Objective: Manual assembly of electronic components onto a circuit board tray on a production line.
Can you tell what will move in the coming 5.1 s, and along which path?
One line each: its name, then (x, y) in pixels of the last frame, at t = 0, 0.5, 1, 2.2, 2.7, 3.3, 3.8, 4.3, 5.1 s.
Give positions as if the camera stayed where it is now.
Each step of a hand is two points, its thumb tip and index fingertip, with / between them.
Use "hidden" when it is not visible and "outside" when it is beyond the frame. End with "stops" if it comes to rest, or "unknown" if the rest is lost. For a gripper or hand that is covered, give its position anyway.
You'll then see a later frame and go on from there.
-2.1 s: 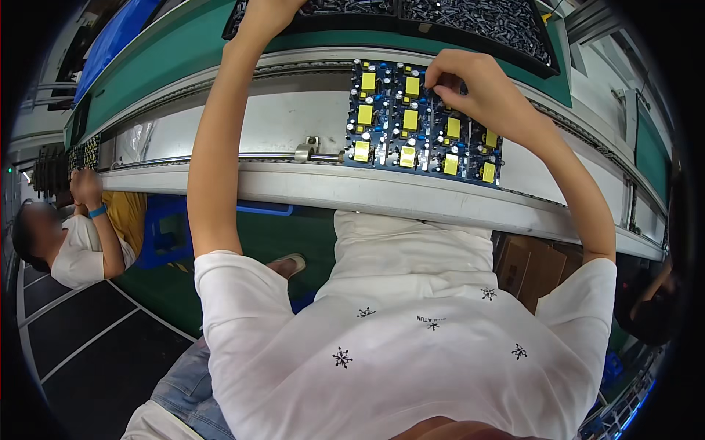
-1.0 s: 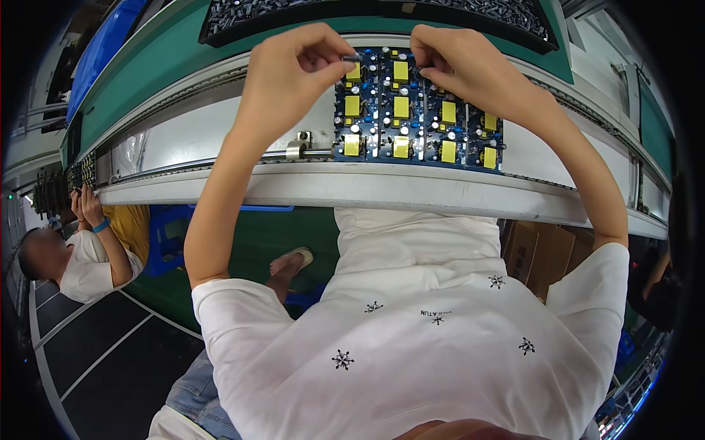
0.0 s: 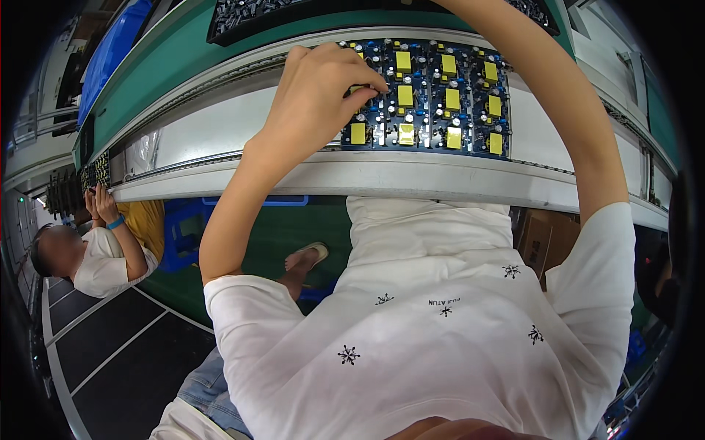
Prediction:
small black capacitor: hidden hidden (436, 76) (421, 91) hidden hidden hidden hidden hidden
small black capacitor: hidden hidden hidden (358, 47) (366, 110) (381, 128) (378, 131) hidden hidden
left hand: (367, 91)/(374, 87) (366, 86)/(373, 87) (365, 64)/(368, 62) (348, 51)/(348, 45) (358, 117)/(358, 104) (369, 126)/(374, 123) (368, 129)/(373, 123) outside outside
right hand: outside outside (443, 77)/(439, 69) (425, 90)/(434, 79) outside outside (415, 48)/(402, 40) (437, 133)/(433, 120) (448, 127)/(441, 118)

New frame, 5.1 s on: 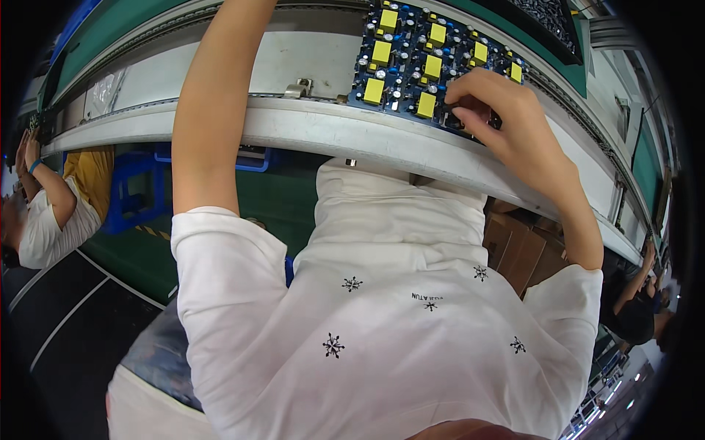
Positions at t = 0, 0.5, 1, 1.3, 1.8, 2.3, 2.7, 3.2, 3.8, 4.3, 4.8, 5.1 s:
blue circuit board panel with yellow transformers: (449, 70) (449, 70) (449, 70) (449, 70) (449, 70) (449, 70) (449, 70) (397, 66) (358, 61) stops
small black capacitor: (449, 107) (442, 106) (441, 109) (438, 103) (433, 99) hidden hidden hidden hidden hidden hidden hidden
small black capacitor: hidden hidden hidden hidden hidden hidden hidden outside (418, 28) (407, 32) (413, 31) (410, 37)
right hand: (461, 113)/(458, 102) (456, 112)/(453, 97) (452, 105)/(455, 95) (448, 100)/(451, 91) (447, 100)/(452, 90) (444, 110)/(442, 100) (546, 101)/(547, 94) (503, 137)/(499, 132) outside outside outside (469, 6)/(467, 4)

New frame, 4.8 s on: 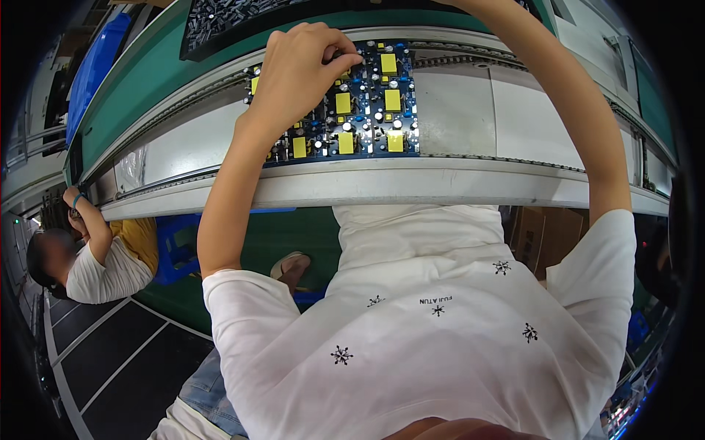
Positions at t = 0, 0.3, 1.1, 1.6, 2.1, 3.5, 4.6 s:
small black capacitor: hidden (383, 13) (411, 61) (408, 59) hidden hidden hidden
small black capacitor: hidden hidden hidden hidden hidden (424, 91) (410, 91)
left hand: (355, 61)/(346, 56) (355, 66)/(345, 59) outside (318, 9)/(309, 4) (342, 80)/(339, 74) (275, 5)/outside (308, 23)/(311, 23)
right hand: outside (388, 17)/(388, 14) (421, 59)/(409, 50) (412, 62)/(408, 50) outside (432, 100)/(428, 88) (420, 89)/(407, 80)

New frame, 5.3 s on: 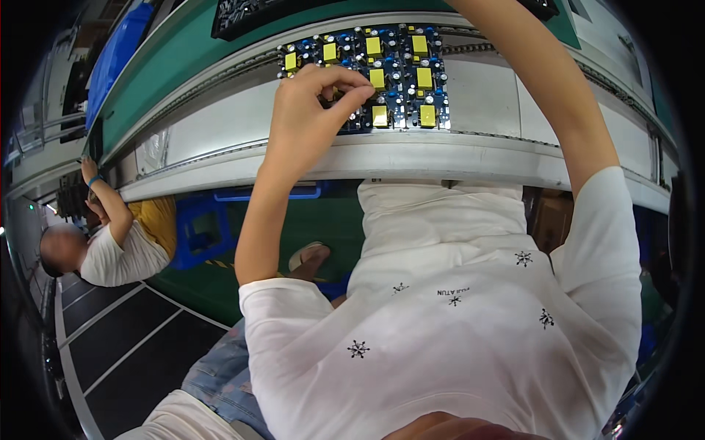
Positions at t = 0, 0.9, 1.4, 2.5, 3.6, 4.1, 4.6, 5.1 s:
blue circuit board panel with yellow transformers: (360, 80) (360, 80) (360, 80) (360, 80) (360, 80) (348, 87) (309, 89) (344, 68)
small black capacitor: (372, 88) (393, 111) hidden hidden hidden hidden hidden hidden
left hand: (369, 95)/(367, 85) (385, 114)/(379, 109) (397, 121)/(375, 114) unknown
right hand: outside (395, 10)/(390, 1) (462, 112)/(456, 101) (460, 115)/(451, 102) (488, 111)/(485, 87) (554, 132)/(555, 128) unknown

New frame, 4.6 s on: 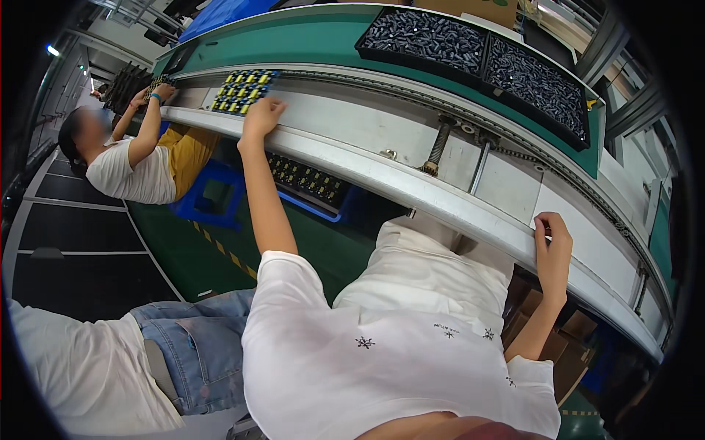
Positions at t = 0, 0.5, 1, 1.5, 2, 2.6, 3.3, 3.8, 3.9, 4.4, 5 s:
left hand: (293, 105)/(287, 103) (547, 233)/(547, 226) (525, 266)/(524, 253) (514, 269)/(513, 253) (530, 256)/(531, 243) (504, 74)/(499, 72) (506, 77)/(500, 74) (532, 129)/(536, 112) (533, 130)/(537, 112) (528, 118)/(531, 105) (530, 127)/(540, 111)

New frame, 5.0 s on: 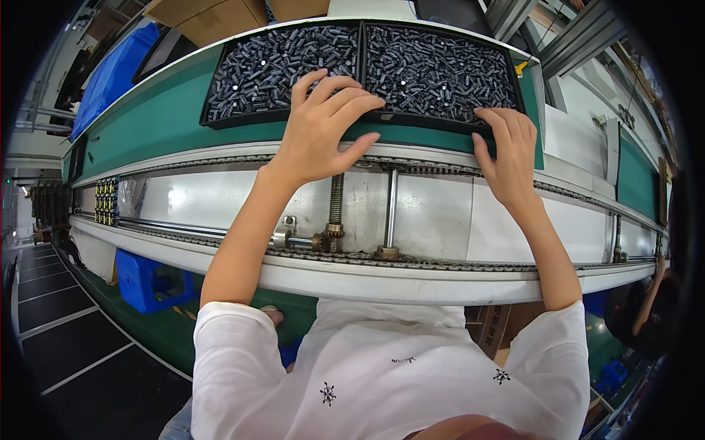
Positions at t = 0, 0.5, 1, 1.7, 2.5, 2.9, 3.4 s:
left hand: (372, 133)/(377, 106) (378, 136)/(382, 101) (381, 142)/(388, 106) (396, 158)/(404, 109) (398, 160)/(406, 111) (355, 103)/(348, 65) (313, 77)/(294, 64)
right hand: (481, 134)/(479, 111) (479, 134)/(477, 112) (478, 136)/(476, 114) (478, 136)/(475, 115) (471, 137)/(467, 106) (466, 139)/(463, 111) (461, 145)/(456, 117)

